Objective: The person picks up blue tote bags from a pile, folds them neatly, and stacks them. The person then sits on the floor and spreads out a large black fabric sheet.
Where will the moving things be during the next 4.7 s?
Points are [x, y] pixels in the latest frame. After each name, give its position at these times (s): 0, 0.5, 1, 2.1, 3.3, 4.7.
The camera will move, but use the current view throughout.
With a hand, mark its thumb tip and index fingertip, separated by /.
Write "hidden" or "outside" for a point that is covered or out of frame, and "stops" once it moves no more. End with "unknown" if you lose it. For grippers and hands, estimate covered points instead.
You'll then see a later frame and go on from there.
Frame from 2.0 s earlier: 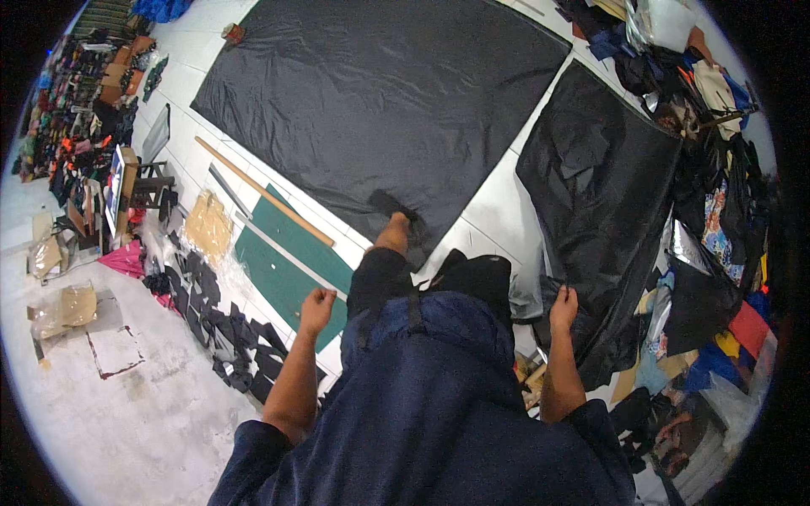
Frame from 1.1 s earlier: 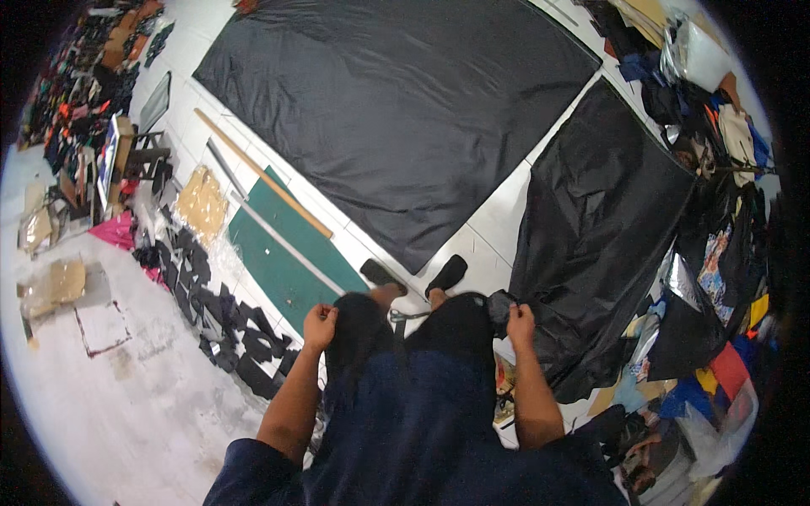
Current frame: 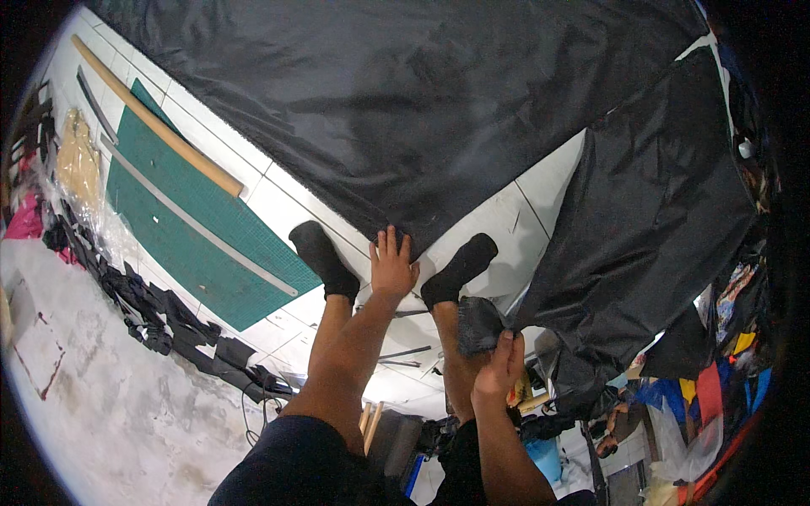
black fabric sheet with silver backing: [639, 228] [695, 242] [756, 297] hidden hidden hidden
left hand: [416, 263]/[405, 235] [550, 351]/[544, 315] [624, 481]/[659, 441] [100, 373]/[107, 372] unknown
right hand: [509, 332]/[499, 329] [547, 360]/[551, 351] [672, 341]/[668, 344] unknown

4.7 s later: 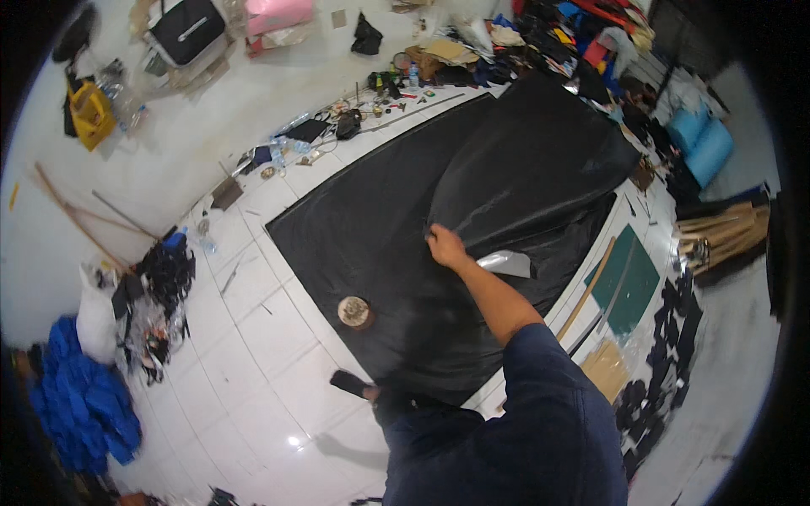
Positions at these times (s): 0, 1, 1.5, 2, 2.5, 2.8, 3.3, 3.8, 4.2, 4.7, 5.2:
blue printed tote bag: hidden hidden hidden hidden [83, 400] [83, 400] [83, 400] [79, 407] [70, 408] [81, 416] [87, 420]
left hand: [266, 503]/[258, 500] [254, 467]/[261, 472] [202, 474]/[210, 478] [201, 470]/[209, 472] [169, 467]/[176, 470] [142, 495]/[145, 495] [134, 461]/[138, 462] [113, 465]/[115, 465] [90, 435]/[97, 438] [94, 419]/[96, 418] [93, 429]/[97, 430]
right hand: [430, 236]/[432, 231] [379, 318]/[384, 321] [239, 328]/[244, 330] [176, 312]/[179, 311] [112, 384]/[116, 381] [110, 399]/[113, 395] [77, 396]/[72, 392] [77, 398]/[76, 399] [65, 396]/[66, 393] [67, 406]/[65, 402] [78, 400]/[85, 398]

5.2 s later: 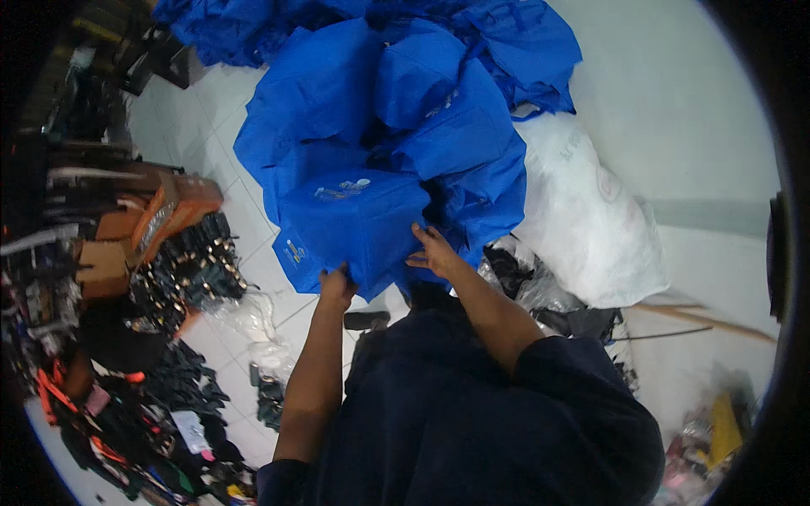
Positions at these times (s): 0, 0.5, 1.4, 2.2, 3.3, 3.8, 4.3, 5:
blue printed tote bag: [352, 221] [361, 228] [378, 244] [380, 240] [379, 247] stops
blue printed tote bag: [466, 126] [466, 126] [466, 126] [466, 126] [458, 142] [456, 152] [440, 149] [440, 149]
left hand: [343, 267]/[341, 262] [351, 250]/[335, 232] [387, 289]/[377, 270] [376, 289]/[368, 274] [308, 359]/[308, 357] [320, 379]/[324, 378] [336, 424]/[338, 421] [365, 426]/[362, 424]
right hand: [412, 228]/[419, 230] [410, 254]/[419, 253] [415, 210]/[421, 219] [415, 196]/[433, 195] [475, 145]/[482, 140] [467, 134]/[486, 129] [424, 9]/[436, 5] outside

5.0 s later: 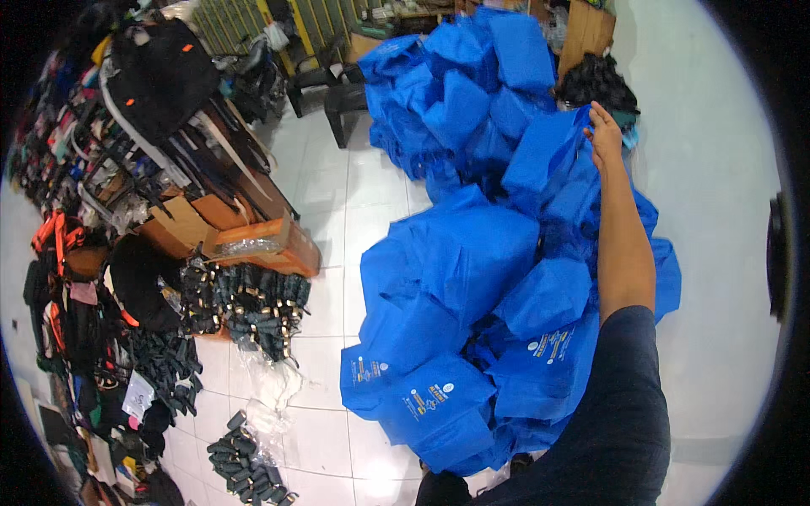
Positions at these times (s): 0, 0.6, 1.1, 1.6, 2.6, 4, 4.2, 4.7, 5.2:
blue printed zippered tote bag: [547, 154] outside outside outside outside outside outside outside outside
left hand: outside [315, 466]/[327, 449] outside outside outside outside outside outside outside

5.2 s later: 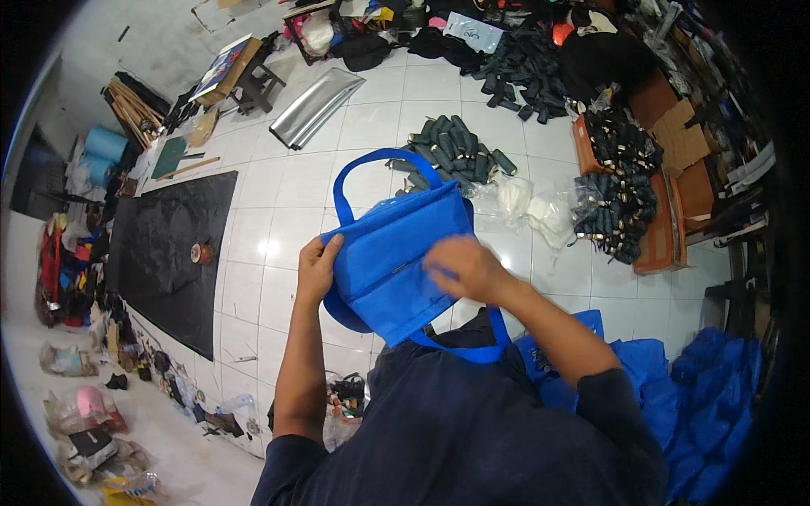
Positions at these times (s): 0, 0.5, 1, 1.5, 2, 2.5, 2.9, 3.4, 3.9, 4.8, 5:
blue printed zippered tote bag: [395, 266] [399, 266] [397, 214] [410, 229] [440, 195] [416, 213] [394, 243] [400, 253] [390, 242] [376, 220] [378, 232]
left hand: [341, 237]/[347, 241] [336, 240]/[322, 225] [369, 263]/[370, 261] [381, 266]/[378, 267] [314, 257]/[329, 241] [338, 265]/[335, 250] [324, 265]/[328, 250] [333, 269]/[334, 254] [324, 265]/[326, 255] [285, 277]/[313, 268] [317, 267]/[323, 249]
right hand: [433, 279]/[426, 264] [410, 212]/[412, 203] [445, 192]/[452, 192] [476, 227]/[482, 229] [512, 191]/[506, 194] [487, 219]/[471, 218] [462, 244]/[449, 247] [472, 232]/[466, 237] [465, 204]/[461, 214] [471, 214]/[462, 195] [463, 203]/[461, 183]

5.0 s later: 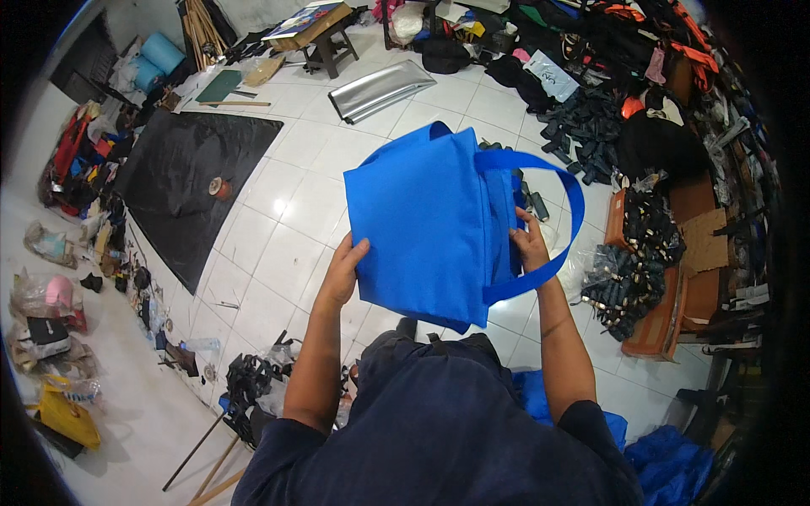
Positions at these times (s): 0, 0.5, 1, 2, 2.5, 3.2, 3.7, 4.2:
blue printed zippered tote bag: [428, 228] [420, 234] [422, 246] [446, 254] [415, 242] [464, 246] [495, 199] [502, 229]
left hand: [362, 239]/[368, 225] [349, 236]/[356, 222] [336, 235]/[353, 234] [399, 240]/[399, 236] [347, 221]/[354, 221] [425, 319]/[406, 289] [446, 270]/[451, 250] [416, 227]/[397, 215]
right hand: [512, 231]/[514, 212] [503, 234]/[506, 216] [483, 225]/[484, 229] [496, 248]/[497, 244] [498, 239]/[497, 241] [525, 247]/[525, 253] [582, 236]/[581, 244] [580, 244]/[581, 248]

